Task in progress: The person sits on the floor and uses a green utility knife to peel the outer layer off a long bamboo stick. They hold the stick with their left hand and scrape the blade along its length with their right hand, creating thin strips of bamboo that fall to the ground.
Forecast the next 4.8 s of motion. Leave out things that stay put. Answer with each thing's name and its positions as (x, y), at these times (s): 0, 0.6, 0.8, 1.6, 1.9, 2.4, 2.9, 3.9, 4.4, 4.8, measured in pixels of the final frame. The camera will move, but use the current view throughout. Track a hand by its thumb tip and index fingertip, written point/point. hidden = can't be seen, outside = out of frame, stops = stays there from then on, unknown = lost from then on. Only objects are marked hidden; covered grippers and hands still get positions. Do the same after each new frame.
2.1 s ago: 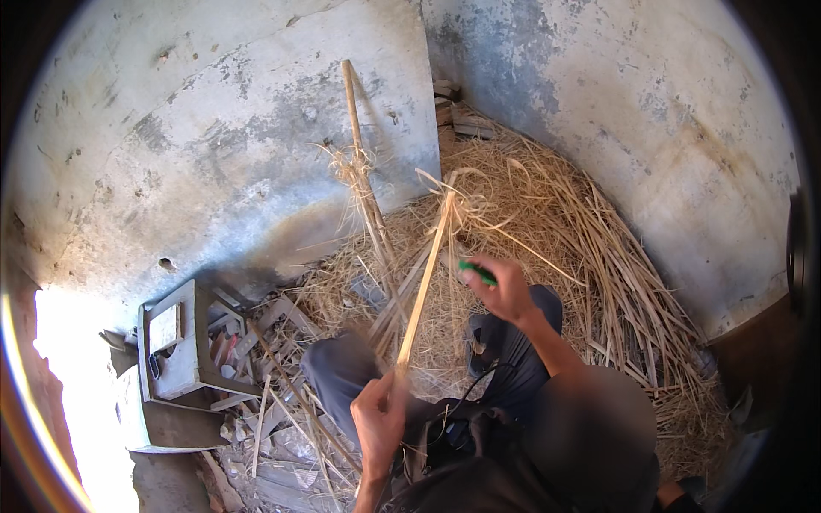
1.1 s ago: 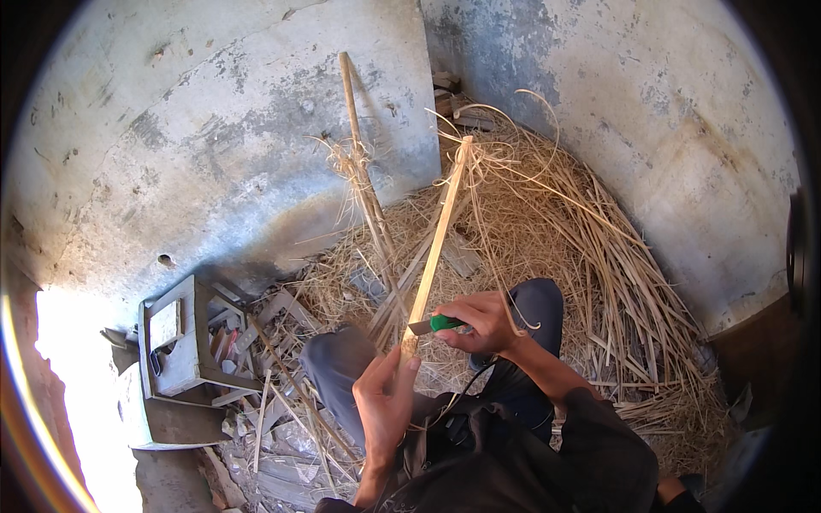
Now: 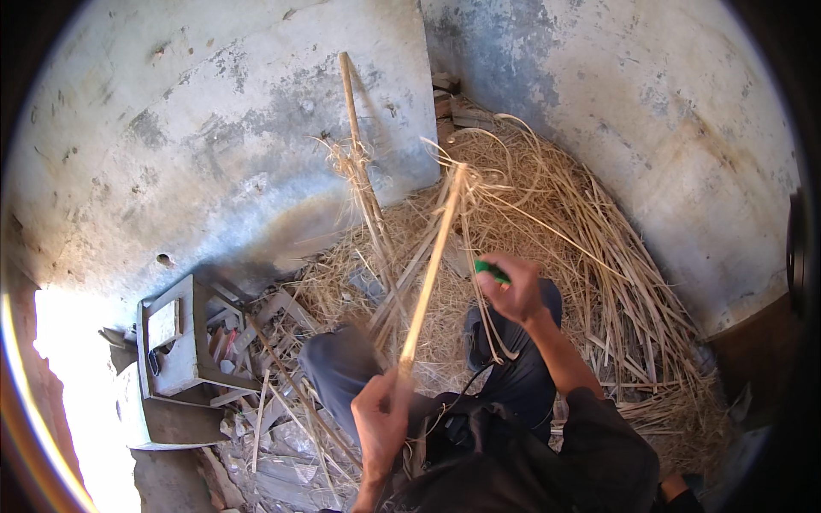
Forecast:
green utility knife: (489, 269) (434, 335) (436, 332) (444, 316) (456, 295) (499, 231) (470, 267) (469, 262) (455, 288) (454, 297)
flat bamboo stick: (422, 305) (425, 293) (426, 290) (423, 294) (423, 305) (431, 329) (412, 309) (421, 324) (417, 337) (420, 343)
bunch of curly bamboo shavings: (472, 187) (482, 163) (485, 155) (476, 178) (477, 185) (484, 218) (431, 191) (446, 207) (434, 220) (428, 230)
right hand: (475, 276)/(476, 264) (429, 349)/(434, 324) (431, 345)/(437, 321) (438, 329)/(443, 305) (445, 310)/(452, 288) (489, 233)/(485, 230) (457, 270)/(461, 254) (445, 265)/(433, 262) (436, 285)/(422, 272) (434, 294)/(419, 280)

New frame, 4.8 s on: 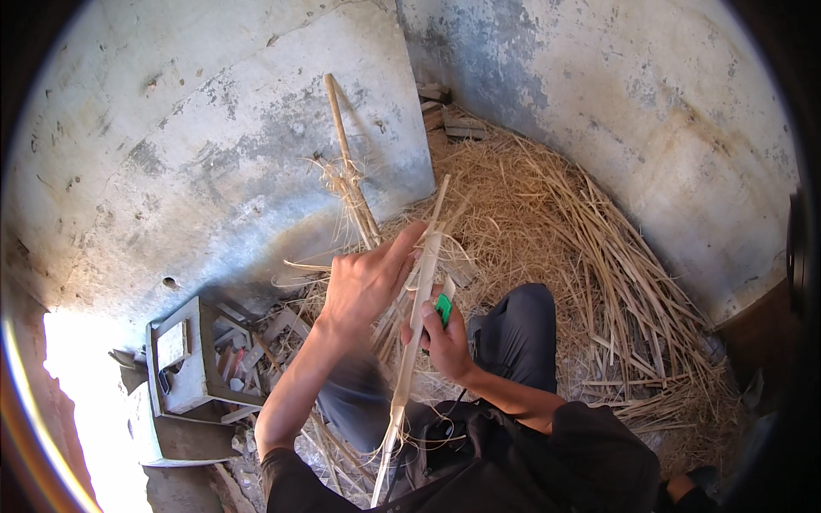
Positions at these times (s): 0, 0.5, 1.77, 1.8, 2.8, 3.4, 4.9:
green utility knife: (444, 307) (436, 310) (451, 272) (451, 281) (429, 324) (436, 303) (428, 335)
flat bamboo stick: (410, 353) (405, 351) (403, 317) (400, 314) (406, 306) (409, 308) (413, 307)
bunch of curly bamboo shavings: (413, 244) (408, 245) (407, 184) (403, 179) (431, 162) (436, 168) (452, 175)
left hand: (409, 255)/(416, 224) (405, 256)/(409, 223) (403, 368)/(416, 373) (400, 367)/(413, 371) (400, 365)/(404, 358) (400, 370)/(403, 365) (398, 362)/(399, 346)
right hand: (423, 305)/(409, 292) (412, 310)/(401, 293) (448, 279)/(439, 257) (447, 290)/(439, 269) (430, 333)/(427, 314) (436, 314)/(436, 296) (428, 343)/(429, 327)

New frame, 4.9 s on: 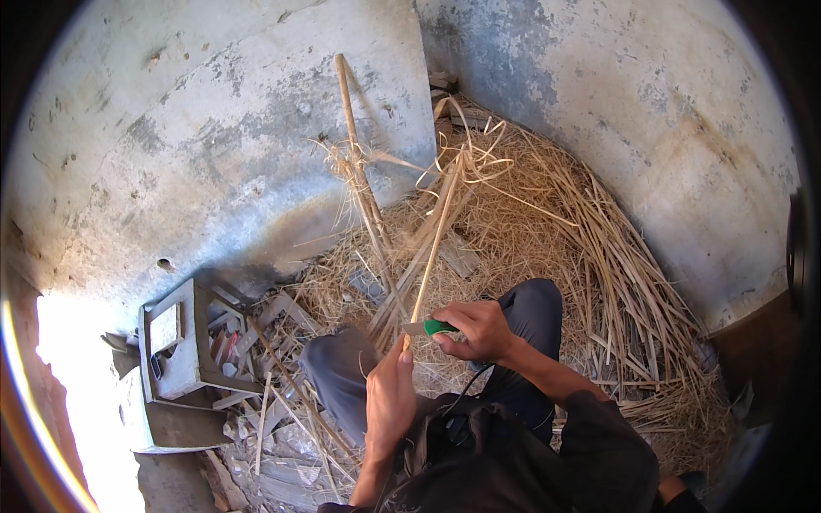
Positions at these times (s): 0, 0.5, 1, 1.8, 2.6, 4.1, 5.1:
green utility knife: (435, 327) (440, 312) (459, 282) (444, 311) (457, 291) (500, 230) (439, 326)
flat bamboo stick: (421, 298) (417, 298) (420, 309) (411, 320) (416, 300) (426, 331) (418, 307)
bunch of curly bamboo shavings: (468, 163) (466, 162) (468, 179) (474, 189) (473, 176) (484, 222) (485, 172)
left hand: (404, 354)/(404, 337) (403, 357)/(403, 338) (404, 364)/(401, 348) (406, 363)/(393, 350) (405, 363)/(402, 349) (409, 386)/(402, 367) (417, 359)/(398, 345)
right hand: (434, 336)/(436, 318) (441, 321)/(442, 303) (453, 294)/(457, 277) (445, 317)/(444, 300) (454, 302)/(455, 284) (489, 237)/(492, 222) (435, 336)/(437, 317)

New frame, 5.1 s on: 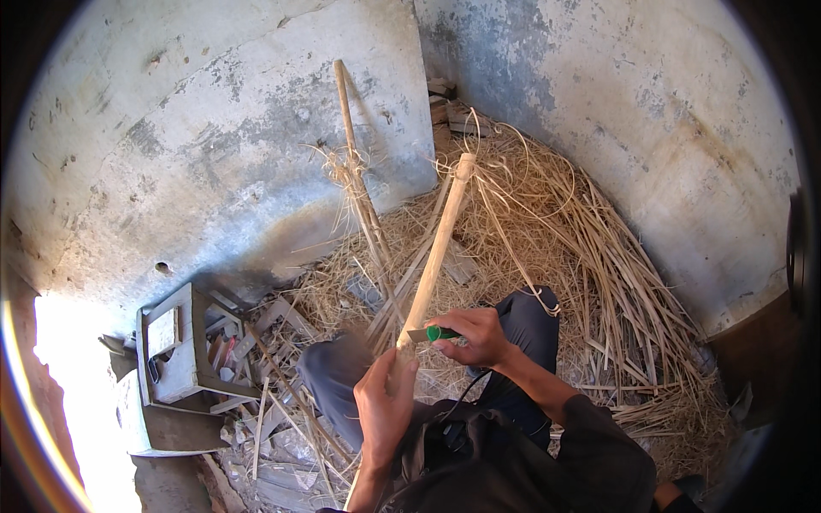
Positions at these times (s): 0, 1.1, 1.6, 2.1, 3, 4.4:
green utility knife: (436, 333) (438, 324) (445, 322) (441, 326) (449, 306) (453, 307)
bunch of curly bamboo shavings: (482, 180) (474, 197) (489, 192) (473, 175) (463, 178) (481, 194)
left hand: (414, 365)/(396, 352) (407, 370)/(399, 357) (413, 367)/(411, 357) (409, 367)/(419, 354) (405, 376)/(420, 363) (409, 378)/(416, 365)
right hand: (432, 343)/(434, 324) (435, 332)/(434, 314) (440, 331)/(443, 314) (438, 336)/(439, 315) (446, 314)/(448, 296) (452, 317)/(453, 299)

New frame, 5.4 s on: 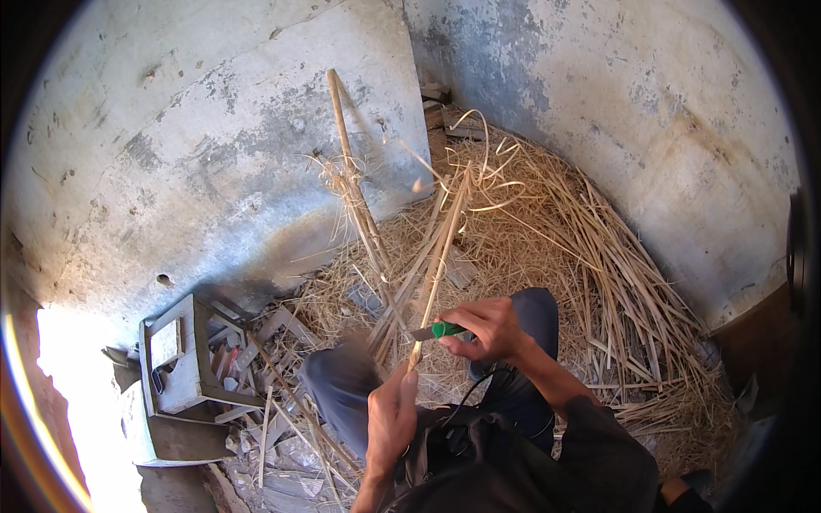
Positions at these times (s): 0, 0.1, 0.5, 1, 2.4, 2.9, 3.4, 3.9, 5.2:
green utility knife: (441, 330) (441, 330) (440, 325) (470, 271) (434, 335) (435, 332) (507, 235) (435, 341) (443, 310)
flat bamboo stick: (427, 312) (427, 312) (425, 314) (428, 329) (415, 308) (415, 306) (431, 333) (419, 309) (414, 322)
bunch of curly bamboo shavings: (476, 183) (477, 183) (470, 185) (471, 209) (470, 190) (469, 186) (487, 230) (476, 188) (453, 202)
left hand: (410, 376)/(414, 368) (410, 376)/(415, 370) (408, 378)/(412, 368) (410, 387)/(415, 377) (409, 371)/(399, 359) (410, 372)/(399, 359) (413, 399)/(407, 388) (411, 376)/(400, 362) (405, 385)/(408, 370)
right hand: (442, 339)/(442, 320) (441, 338)/(443, 320) (441, 334)/(444, 317) (464, 282)/(467, 267) (433, 345)/(433, 325) (433, 341)/(435, 323) (492, 241)/(495, 233) (432, 350)/(434, 330) (439, 320)/(443, 302)

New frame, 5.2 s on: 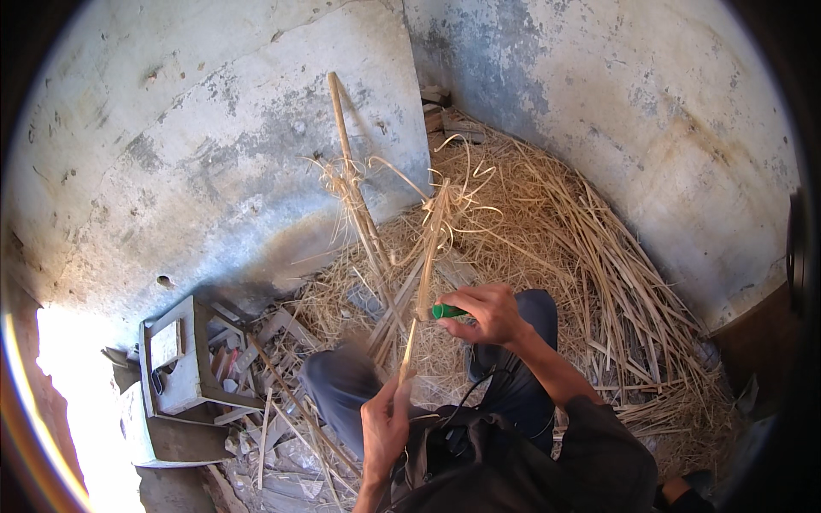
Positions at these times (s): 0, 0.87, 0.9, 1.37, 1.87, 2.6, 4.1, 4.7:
green utility knife: (443, 312) (465, 248) (465, 244) (468, 241) (489, 256) (474, 227) (448, 325) (542, 205)
flat bamboo stick: (414, 323) (417, 351) (419, 351) (412, 348) (388, 365) (375, 356) (362, 387) (312, 364)
bunch of curly bamboo shavings: (453, 204) (445, 243) (447, 241) (458, 242) (481, 252) (443, 246) hidden (498, 206)
left hand: (405, 385)/(408, 371) (406, 405)/(414, 396) (407, 405)/(414, 397) (401, 405)/(400, 397) (383, 393)/(368, 377) (374, 386)/(355, 371) (397, 366)/(382, 372) (311, 371)/(311, 385)
right hand: (440, 321)/(443, 304) (461, 257)/(466, 243) (462, 255)/(467, 240) (463, 254)/(467, 249) (482, 270)/(483, 251) (455, 236)/(460, 202) (460, 327)/(455, 305) (524, 219)/(523, 206)

